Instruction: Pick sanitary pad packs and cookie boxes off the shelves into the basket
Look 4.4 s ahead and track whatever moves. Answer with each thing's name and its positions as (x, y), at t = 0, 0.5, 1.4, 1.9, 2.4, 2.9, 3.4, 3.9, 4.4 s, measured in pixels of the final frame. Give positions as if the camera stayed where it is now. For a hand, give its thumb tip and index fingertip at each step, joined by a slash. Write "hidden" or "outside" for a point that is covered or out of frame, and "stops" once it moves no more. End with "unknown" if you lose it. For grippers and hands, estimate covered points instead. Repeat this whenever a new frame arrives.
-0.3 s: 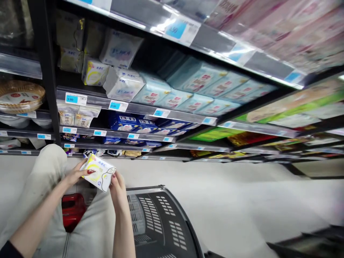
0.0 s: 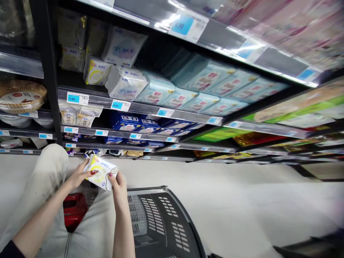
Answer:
white and yellow ABC sanitary pad pack: (102, 173) (101, 173) (101, 177) (103, 183) (102, 183) (101, 176) (100, 175) (98, 177) (95, 173)
left hand: (95, 172)/(97, 164) (95, 172)/(97, 166) (93, 177)/(99, 166) (87, 199)/(99, 167) (87, 197)/(99, 167) (91, 181)/(97, 167) (94, 174)/(93, 172) (91, 181)/(96, 155) (88, 161)/(92, 159)
right hand: (107, 171)/(106, 167) (107, 172)/(108, 169) (109, 177)/(109, 169) (106, 201)/(114, 174) (104, 200)/(112, 174) (108, 180)/(111, 167) (107, 173)/(107, 169) (110, 166)/(103, 168) (106, 173)/(101, 168)

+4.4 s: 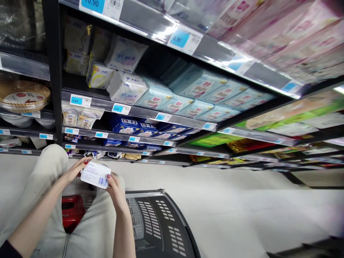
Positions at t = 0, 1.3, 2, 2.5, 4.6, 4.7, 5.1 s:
white and yellow ABC sanitary pad pack: (96, 174) (97, 174) (96, 171) (97, 172) (98, 175) (98, 175) (98, 181)
left hand: (89, 161)/(93, 160) (89, 161)/(93, 163) (88, 158)/(92, 164) (89, 160)/(94, 167) (92, 168)/(93, 167) (92, 170)/(94, 165) (86, 194)/(96, 165)
right hand: (106, 173)/(101, 169) (108, 172)/(101, 172) (107, 178)/(103, 169) (99, 182)/(106, 166) (107, 171)/(102, 173) (105, 173)/(104, 172) (99, 195)/(107, 172)

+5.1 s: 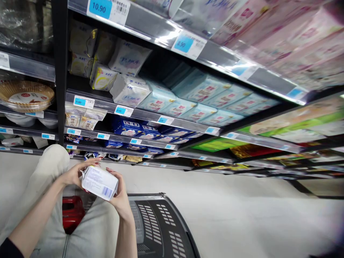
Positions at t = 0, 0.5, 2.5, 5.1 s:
white and yellow ABC sanitary pad pack: (99, 182) (99, 183) (96, 168) hidden
white and yellow ABC sanitary pad pack: (103, 77) (103, 77) (103, 77) (93, 79)
left hand: (87, 195)/(98, 166) (87, 194)/(97, 167) (88, 159)/(88, 162) (94, 181)/(98, 180)
right hand: (100, 196)/(109, 173) (101, 196)/(109, 173) (108, 174)/(104, 167) (93, 83)/(90, 71)

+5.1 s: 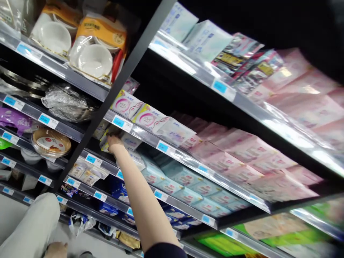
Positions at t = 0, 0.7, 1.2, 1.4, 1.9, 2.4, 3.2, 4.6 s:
white and yellow ABC sanitary pad pack: (106, 143) (112, 155) (87, 257) outside outside (84, 251) (86, 257) outside
left hand: outside (84, 239)/(81, 241) (81, 247)/(86, 236) (84, 253)/(89, 229) (87, 249)/(87, 234) (89, 238)/(84, 233) (87, 243)/(83, 240) (89, 245)/(85, 241)
right hand: (104, 144)/(104, 136) (115, 165)/(118, 150) outside/(109, 246) outside/(104, 251) outside outside/(94, 257) outside/(92, 257) outside/(97, 256)

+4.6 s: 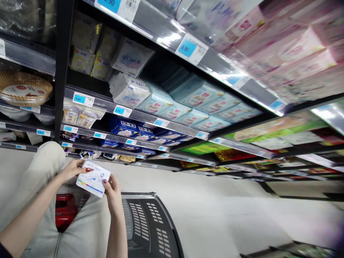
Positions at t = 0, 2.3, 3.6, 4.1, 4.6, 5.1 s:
white and yellow ABC sanitary pad pack: (94, 178) (94, 174) (96, 171) (96, 171) (94, 168) (96, 165)
left hand: (92, 171)/(90, 169) (88, 164)/(89, 163) (88, 171)/(92, 156) (89, 167)/(91, 158) (87, 160)/(88, 160) (86, 160)/(90, 154)
right hand: (102, 178)/(102, 174) (105, 175)/(101, 171) (103, 172)/(97, 172) (112, 172)/(99, 168) (105, 172)/(100, 165) (106, 170)/(101, 167)

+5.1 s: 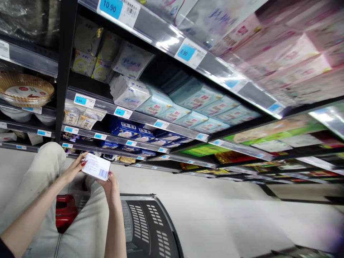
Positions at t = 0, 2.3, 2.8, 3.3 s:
white and yellow ABC sanitary pad pack: (96, 166) (89, 172) (92, 169) (96, 174)
left hand: (87, 161)/(91, 154) (84, 158)/(88, 164) (90, 166)/(89, 164) (96, 191)/(95, 153)
right hand: (107, 171)/(101, 168) (85, 176)/(100, 169) (99, 174)/(100, 168) (104, 171)/(88, 169)

